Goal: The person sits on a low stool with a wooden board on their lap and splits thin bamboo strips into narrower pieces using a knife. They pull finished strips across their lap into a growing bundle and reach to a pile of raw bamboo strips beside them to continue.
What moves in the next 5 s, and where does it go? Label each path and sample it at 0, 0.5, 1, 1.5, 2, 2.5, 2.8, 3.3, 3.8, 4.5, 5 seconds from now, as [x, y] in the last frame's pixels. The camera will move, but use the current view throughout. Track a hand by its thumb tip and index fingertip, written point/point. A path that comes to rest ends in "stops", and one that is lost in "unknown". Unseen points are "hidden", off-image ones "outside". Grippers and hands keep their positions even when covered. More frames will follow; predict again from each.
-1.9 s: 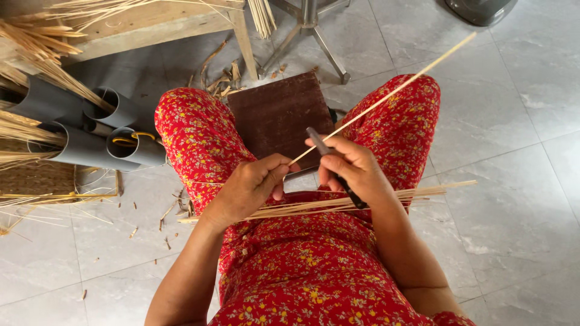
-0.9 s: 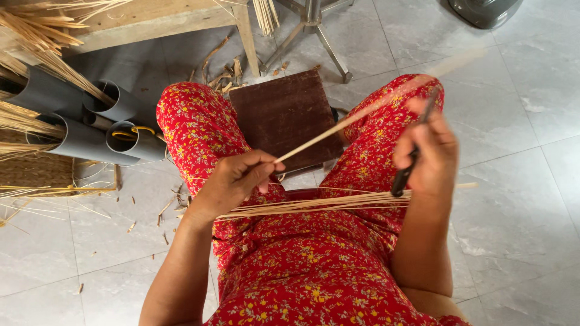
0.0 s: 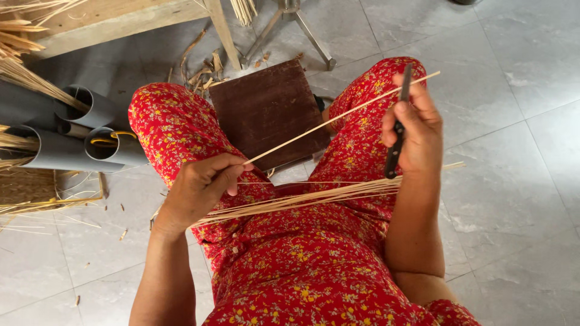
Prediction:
small knife with black handle: [400, 122] [340, 156] [389, 123] [391, 124] [305, 165] [332, 146] [326, 146] [314, 150] [368, 123] [316, 151] [404, 117]
thin bamboo strip: [304, 134] [319, 119] [286, 137] [106, 98] [209, 126] [285, 123] [287, 135] [281, 147] [248, 165] [270, 152] [234, 155]
left hand: [236, 170]/[249, 167] [254, 159]/[262, 155] [232, 164]/[239, 159] [121, 113]/[115, 119] [232, 126]/[232, 124] [245, 142]/[242, 134] [259, 142]/[257, 139] [273, 162]/[275, 158] [240, 174]/[243, 171] [256, 166]/[259, 167] [223, 167]/[230, 165]
right hand: [400, 105]/[400, 81] [336, 140]/[326, 114] [390, 103]/[384, 89] [395, 103]/[390, 87] [294, 158]/[284, 122] [324, 133]/[315, 108] [315, 136]/[306, 111] [305, 137]/[294, 115] [366, 104]/[365, 79] [306, 140]/[295, 119] [404, 97]/[404, 75]

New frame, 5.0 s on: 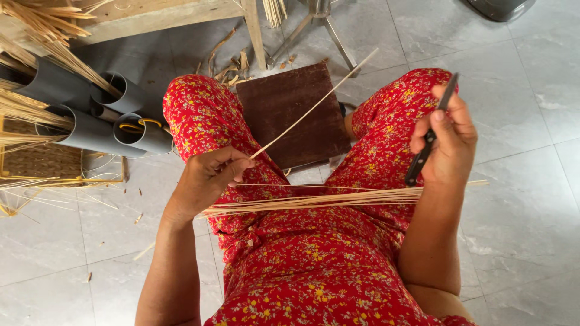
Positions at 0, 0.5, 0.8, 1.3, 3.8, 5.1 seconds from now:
small knife with black handle: [431, 130] [353, 151] [406, 134] [349, 160] [388, 175] [450, 164]
thin bamboo strip: [257, 153] [291, 159] [268, 166] [285, 153] hidden hidden
left hand: [246, 164]/[253, 163] [276, 170]/[278, 170] [258, 172]/[263, 171] [273, 163]/[275, 160] [258, 20]/[257, 2] [263, 176]/[267, 168]
right hand: [434, 111]/[435, 89] [346, 138]/[337, 120] [407, 116]/[405, 96] [340, 148]/[331, 122] [385, 167]/[373, 145] [459, 151]/[453, 127]

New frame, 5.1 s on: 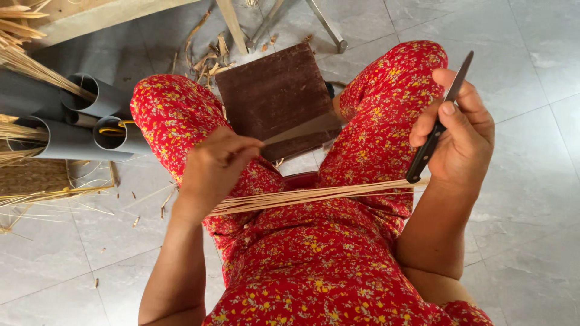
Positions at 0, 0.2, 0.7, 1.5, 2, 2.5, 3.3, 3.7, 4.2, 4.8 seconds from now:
small knife with black handle: [440, 120] [414, 135] [327, 146] [380, 133] [359, 125] [385, 127] [403, 114] [345, 142] [346, 136] [322, 161]
thin bamboo strip: [272, 142] [257, 112] [313, 115] [276, 113] [289, 127] [263, 114] [266, 127] [273, 122] [308, 109] [226, 95]
left hand: [252, 152]/[256, 144] [229, 140]/[229, 129] [262, 150]/[264, 143] [243, 139]/[242, 133] [260, 148]/[260, 140] [241, 132]/[239, 126] [242, 141]/[241, 136] [247, 138]/[247, 132] [292, 164]/[296, 154] [199, 86]/[215, 69]
right hand: [448, 104]/[441, 81] [414, 123]/[397, 104] [317, 135]/[306, 111] [374, 116]/[370, 82] [353, 108]/[345, 90] [382, 109]/[382, 75] [405, 90]/[406, 68] [337, 128]/[329, 97] [342, 118]/[332, 90] [308, 155]/[293, 125]

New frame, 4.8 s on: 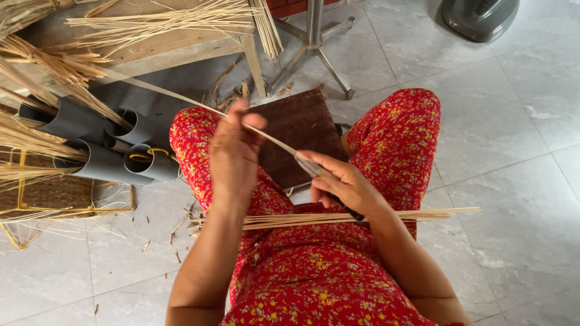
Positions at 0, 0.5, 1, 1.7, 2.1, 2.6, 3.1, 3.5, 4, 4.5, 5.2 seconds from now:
small knife with black handle: [329, 187] [329, 185] [345, 168] [405, 152] [334, 187] [325, 187] [391, 149] [369, 177] [330, 187] [365, 163] [332, 189]
thin bamboo strip: [249, 126] [301, 151] [314, 161] [284, 174] [312, 168] [308, 162] [294, 196] [298, 172] [309, 165] [298, 182] [297, 166]
left hand: [228, 117]/[242, 104] [290, 165]/[301, 170] [288, 190]/[297, 200] [271, 198]/[283, 203] [294, 195]/[309, 201] [288, 191]/[300, 195] [271, 216]/[280, 225] [276, 204]/[288, 212] [291, 195]/[297, 194] [272, 208]/[281, 209] [273, 192]/[281, 194]
right hand: [316, 181]/[304, 155] [320, 172]/[306, 145] [340, 154]/[326, 138] [404, 134]/[399, 111] [321, 177]/[305, 162] [313, 177]/[297, 162] [390, 131]/[384, 115] [363, 163]/[350, 141] [319, 178]/[304, 164] [359, 148]/[348, 132] [321, 179]/[308, 156]

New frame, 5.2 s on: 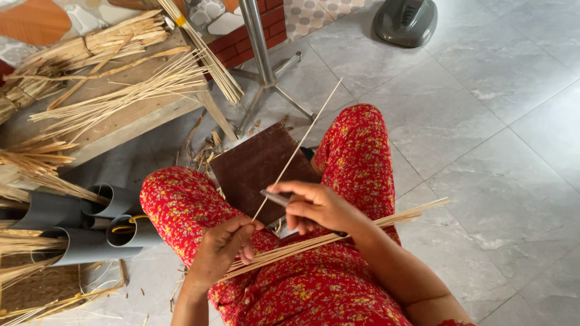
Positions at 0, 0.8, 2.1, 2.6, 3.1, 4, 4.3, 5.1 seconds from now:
small knife with black handle: [304, 212] [386, 151] [303, 211] [362, 165] [300, 213] [315, 207] [314, 195] [321, 221]
thin bamboo strip: [267, 198] [232, 211] [267, 201] [247, 220] [275, 201] [262, 199] [269, 208] [128, 200]
left hand: [250, 229]/[259, 229] [212, 240]/[225, 239] [250, 227]/[260, 229] [226, 241]/[238, 241] [254, 230]/[264, 231] [243, 228]/[254, 227] [251, 235]/[261, 233] [114, 201]/[110, 188]
right hand: [290, 206]/[274, 187] [378, 130]/[370, 113] [288, 204]/[273, 185] [354, 146]/[346, 132] [285, 205]/[270, 189] [305, 196]/[290, 176] [302, 184]/[288, 176] [313, 214]/[294, 209]

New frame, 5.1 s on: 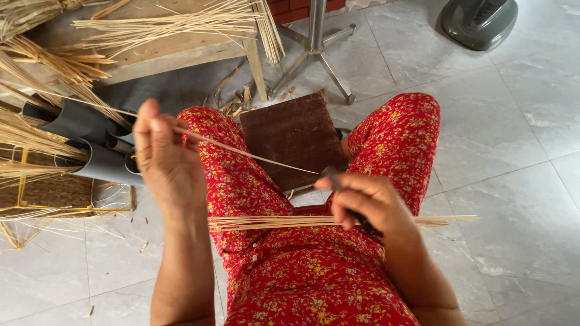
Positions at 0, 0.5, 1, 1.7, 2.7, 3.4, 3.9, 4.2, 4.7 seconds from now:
small knife with black handle: [350, 201] [326, 188] [349, 177] [343, 172] [323, 189] [413, 154] [318, 194] [358, 172] [393, 165]
thin bamboo strip: [168, 127] [269, 145] [297, 149] [308, 162] [330, 154] [274, 164] [343, 150] [316, 161] [287, 146]
left hand: [155, 124]/[153, 109] [273, 150]/[278, 140] [263, 158]/[263, 144] [270, 188]/[276, 188] [285, 184]/[289, 185] [244, 185]/[250, 184] [287, 181]/[290, 177] [275, 185]/[280, 182] [252, 179]/[257, 175]
right hand: [343, 192]/[325, 182] [318, 177]/[310, 150] [343, 163]/[336, 141] [337, 159]/[330, 139] [313, 178]/[302, 162] [413, 135]/[414, 118] [306, 183]/[296, 167] [352, 154]/[343, 141] [393, 145]/[389, 125]

